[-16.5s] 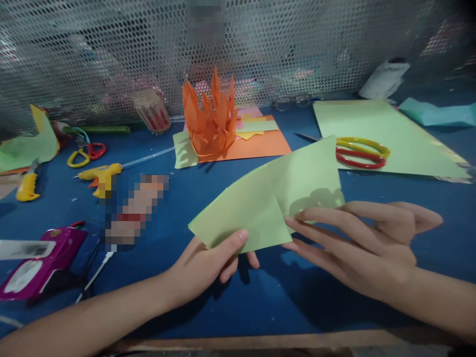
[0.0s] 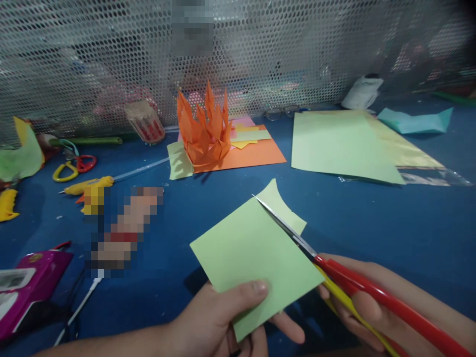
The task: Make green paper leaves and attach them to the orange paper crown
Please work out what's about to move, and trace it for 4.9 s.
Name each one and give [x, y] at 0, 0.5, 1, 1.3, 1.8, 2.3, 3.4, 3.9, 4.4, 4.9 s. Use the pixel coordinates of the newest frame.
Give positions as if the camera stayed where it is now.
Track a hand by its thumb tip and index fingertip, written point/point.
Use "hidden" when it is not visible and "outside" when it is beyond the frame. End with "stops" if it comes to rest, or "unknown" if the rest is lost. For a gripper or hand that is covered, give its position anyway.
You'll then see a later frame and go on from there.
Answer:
light green paper square stack: [253, 263] [222, 235] [204, 220] [207, 213] [220, 206] [226, 228] [260, 274] [257, 284] stops
light green paper offcuts: [281, 207] [295, 224] [295, 224] [295, 224] [295, 224] [295, 224] [295, 224] [286, 224] [289, 223] [291, 226]
large red and yellow scissors: hidden [354, 234] [345, 118] [342, 154] [341, 152] [369, 147] [383, 149] stops
left hand: [267, 270]/[289, 340] [247, 246]/[262, 283] [226, 227]/[244, 248] [238, 225]/[251, 252] [246, 223]/[250, 236] [246, 236]/[253, 251] [239, 243]/[258, 225] [220, 254]/[257, 236] [239, 232]/[244, 196] [288, 217]/[273, 211]

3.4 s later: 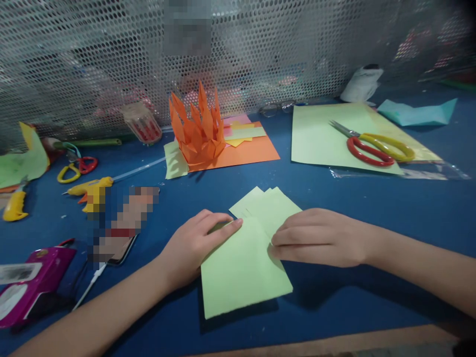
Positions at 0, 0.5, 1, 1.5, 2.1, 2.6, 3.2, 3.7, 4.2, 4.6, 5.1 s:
light green paper square stack: [242, 268] [239, 278] [239, 278] [239, 278] [239, 278] [239, 278] [239, 278] [239, 278] [239, 278] [239, 278] [240, 288]
light green paper offcuts: [266, 207] [274, 220] [279, 220] [281, 223] [270, 177] [270, 190] [256, 168] [149, 149] [163, 162] [164, 170] [164, 170]
left hand: [225, 239]/[243, 223] [207, 250]/[243, 233] [224, 229]/[232, 194] [271, 214]/[259, 208] [270, 188]/[258, 170] [276, 198]/[273, 193] [248, 163]/[246, 171] [157, 145]/[156, 149] [162, 168]/[163, 167] [157, 153]/[140, 140] [239, 270]/[243, 238]
right hand: [288, 252]/[273, 259] [279, 229]/[261, 177] [279, 232]/[262, 200] [279, 229]/[259, 192] [268, 178]/[270, 144] [286, 168]/[280, 168] [266, 183]/[270, 170] [260, 182]/[259, 171] [260, 187]/[258, 176] [257, 294]/[232, 208] [264, 336]/[226, 238]

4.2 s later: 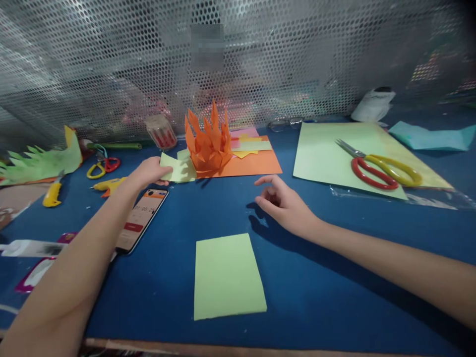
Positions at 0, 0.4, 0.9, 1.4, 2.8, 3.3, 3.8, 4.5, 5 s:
light green paper square stack: [228, 276] [228, 276] [227, 286] [228, 290] [210, 207] stops
large light green paper sheet: [341, 157] [341, 157] [341, 157] [341, 157] hidden [343, 146] [340, 150] [347, 148] [348, 160]
left hand: [174, 174]/[175, 172] [171, 161]/[159, 149] [229, 271]/[236, 243] [227, 273]/[226, 264] [209, 224]/[215, 202] [209, 222]/[219, 197] [208, 222]/[218, 204] stops
right hand: [256, 199]/[255, 189] [239, 292]/[228, 215] [243, 332]/[221, 241] [243, 336]/[220, 253] unknown

